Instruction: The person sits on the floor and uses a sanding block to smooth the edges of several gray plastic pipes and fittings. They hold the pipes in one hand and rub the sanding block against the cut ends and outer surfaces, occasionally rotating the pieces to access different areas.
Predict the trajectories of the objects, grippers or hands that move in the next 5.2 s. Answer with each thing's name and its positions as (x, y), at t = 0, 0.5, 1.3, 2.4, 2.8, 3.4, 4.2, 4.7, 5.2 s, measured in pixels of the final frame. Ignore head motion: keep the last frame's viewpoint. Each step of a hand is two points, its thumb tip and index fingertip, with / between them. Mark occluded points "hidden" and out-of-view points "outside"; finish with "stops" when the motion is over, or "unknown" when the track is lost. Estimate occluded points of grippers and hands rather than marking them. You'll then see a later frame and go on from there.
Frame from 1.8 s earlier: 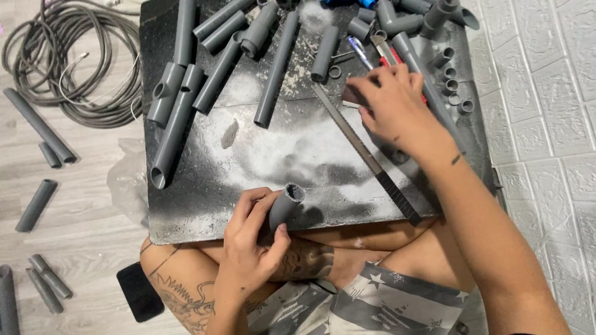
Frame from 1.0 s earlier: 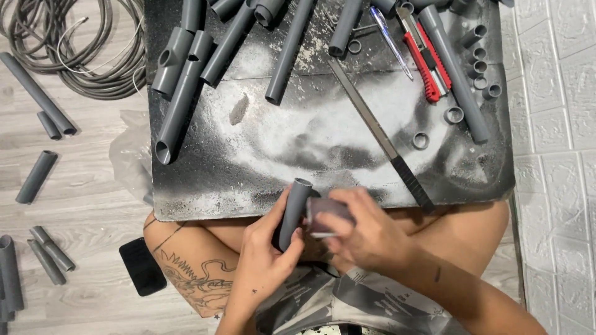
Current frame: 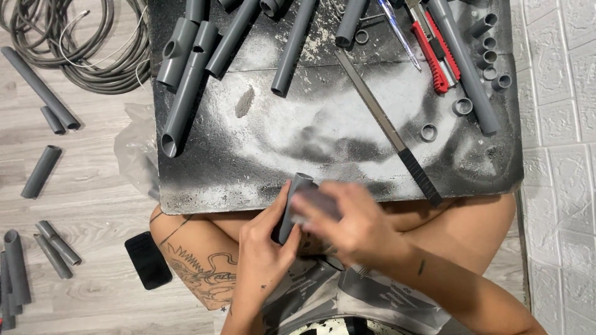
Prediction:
gray plastic pipe: (291, 210) (288, 209) (295, 204) (289, 204) (290, 215) (288, 227) (293, 219) (304, 215) (306, 207)
reddish-brown sandpaper block: (318, 206) (345, 167) (308, 223) (342, 190) (320, 209) (335, 222) (338, 213) (341, 180) (336, 170)
left hand: (297, 233)/(289, 184) (291, 224)/(278, 186) (298, 238)/(290, 190) (288, 222)/(283, 186) (296, 231)/(296, 190) (300, 243)/(302, 207) (293, 226)/(307, 230) (300, 213)/(318, 218) (301, 207)/(323, 200)
right hand: (310, 218)/(296, 202) (328, 182)/(324, 154) (303, 238)/(291, 211) (331, 191)/(327, 178) (312, 220)/(302, 201) (333, 242)/(316, 219) (334, 236)/(320, 214) (340, 199)/(335, 165) (327, 191)/(317, 164)

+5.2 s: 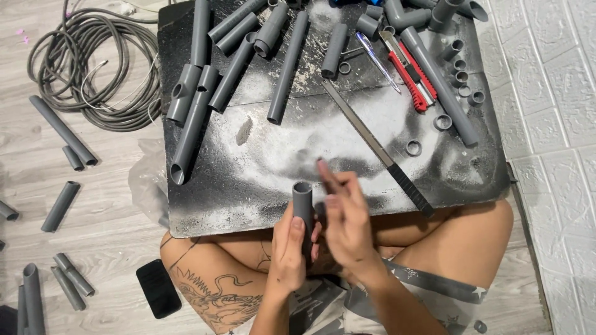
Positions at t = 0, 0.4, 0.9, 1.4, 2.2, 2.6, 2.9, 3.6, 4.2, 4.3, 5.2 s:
gray plastic pipe: (303, 216) (303, 224) (309, 229) (312, 231) (316, 226) (308, 224) (299, 221) (309, 197) (294, 182) (292, 180) (281, 178)
reddish-brown sandpaper block: (329, 180) (324, 205) (327, 201) (333, 195) (329, 188) (347, 182) (359, 180) (342, 170) (335, 157) (335, 161) (328, 163)
left hand: (298, 216)/(319, 208) (298, 220)/(318, 228) (299, 219)/(320, 234) (302, 221)/(322, 243) (306, 211)/(317, 237) (295, 209)/(309, 235) (291, 208)/(304, 236) (317, 197)/(323, 178) (307, 196)/(314, 154) (306, 195)/(311, 150) (316, 171)/(312, 154)
right hand: (323, 200)/(311, 175) (322, 228)/(305, 204) (330, 225)/(316, 196) (344, 212)/(322, 186) (339, 203)/(317, 191) (364, 192)/(330, 171) (373, 198)/(336, 175) (347, 187)/(333, 155) (333, 173)/(330, 139) (335, 182)/(330, 145) (335, 178)/(322, 147)

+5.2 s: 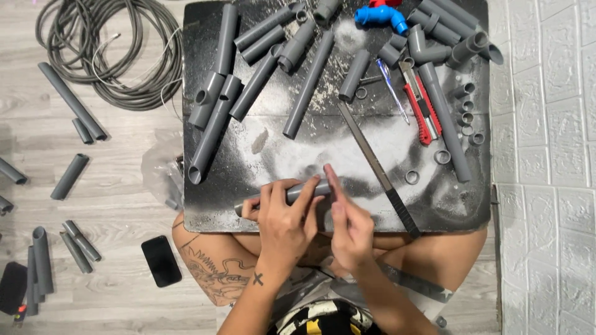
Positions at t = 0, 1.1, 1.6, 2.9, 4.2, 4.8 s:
gray plastic pipe: (289, 196) (280, 217) (300, 228) (294, 188) (282, 182) (276, 180)
reddish-brown sandpaper block: (332, 188) (341, 206) (380, 208) (355, 212) (334, 217) (344, 209)
left hand: (320, 194)/(319, 178) (291, 239)/(299, 208) (306, 257)/(323, 218) (319, 204)/(324, 186) (307, 202)/(317, 186) (302, 183)/(316, 177)
right hand: (337, 202)/(328, 173) (360, 219)/(351, 213) (375, 218)/(377, 190) (353, 212)/(336, 197) (335, 215)/(317, 197) (340, 210)/(324, 196)

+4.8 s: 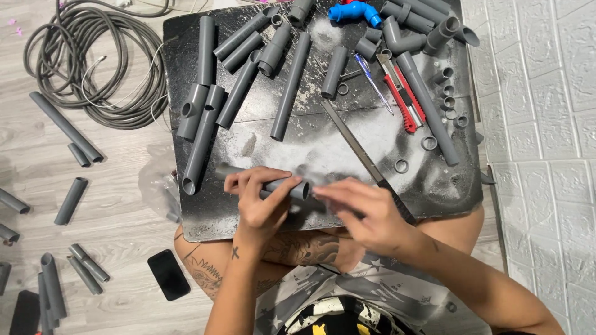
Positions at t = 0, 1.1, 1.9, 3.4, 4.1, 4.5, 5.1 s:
gray plastic pipe: (266, 182) (288, 204) (300, 213) (270, 207) (287, 209) (276, 212) (272, 208)
reddish-brown sandpaper block: (337, 204) (372, 189) (358, 214) (318, 195) (359, 203) (310, 184) (316, 189)
left hand: (292, 183)/(305, 176) (297, 219)/(308, 211) (327, 221)/(323, 193) (302, 201)/(304, 176) (310, 215)/(312, 192) (310, 208)/(303, 185) (311, 200)/(307, 182)
right hand: (334, 205)/(316, 193) (377, 198)/(364, 179) (358, 228)/(359, 204) (326, 202)/(310, 177) (351, 211)/(360, 186) (318, 211)/(309, 180) (319, 208)/(310, 176)

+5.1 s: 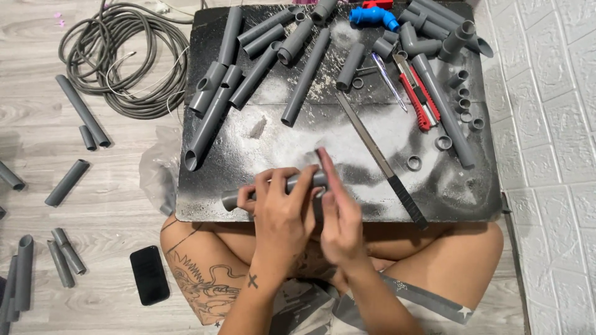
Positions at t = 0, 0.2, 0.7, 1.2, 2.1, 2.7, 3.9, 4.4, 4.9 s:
gray plastic pipe: (277, 189) (277, 191) (275, 191) (273, 189) (279, 196) (270, 188) (309, 214) (314, 222) (315, 216)
reddish-brown sandpaper block: (325, 171) (325, 174) (325, 174) (322, 180) (328, 172) (330, 187) (371, 182) (369, 186) (374, 194)
left hand: (318, 187)/(316, 167) (319, 189)/(317, 170) (317, 189)/(316, 172) (314, 186)/(312, 167) (322, 193)/(323, 177) (306, 187)/(303, 164) (320, 206)/(308, 173) (329, 203)/(312, 176) (328, 201)/(314, 175)
right hand: (325, 192)/(320, 157) (320, 196)/(320, 159) (329, 196)/(322, 161) (330, 203)/(324, 164) (336, 193)/(332, 155) (344, 198)/(335, 165) (366, 196)/(372, 167) (366, 197)/(368, 169) (368, 201)/(366, 173)

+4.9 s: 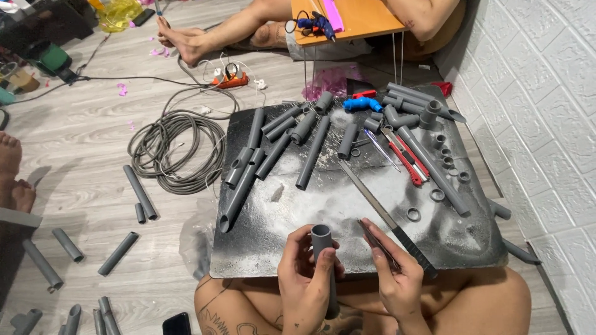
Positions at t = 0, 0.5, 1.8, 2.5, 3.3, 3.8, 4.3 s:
gray plastic pipe: (325, 263) (324, 263) (306, 253) (302, 252) (293, 251) (299, 256) (293, 254)
reddish-brown sandpaper block: (378, 245) (368, 248) (351, 245) (348, 243) (334, 238) (338, 236) (333, 238)
left hand: (333, 249)/(323, 229) (351, 256)/(342, 238) (332, 258)/(335, 233) (333, 255)/(330, 235) (322, 252)/(320, 233) (322, 255)/(325, 242) (316, 249)/(320, 237)
right hand: (373, 251)/(369, 227) (370, 258)/(360, 229) (350, 264)/(348, 228) (349, 264)/(346, 228) (338, 259)/(332, 230) stops

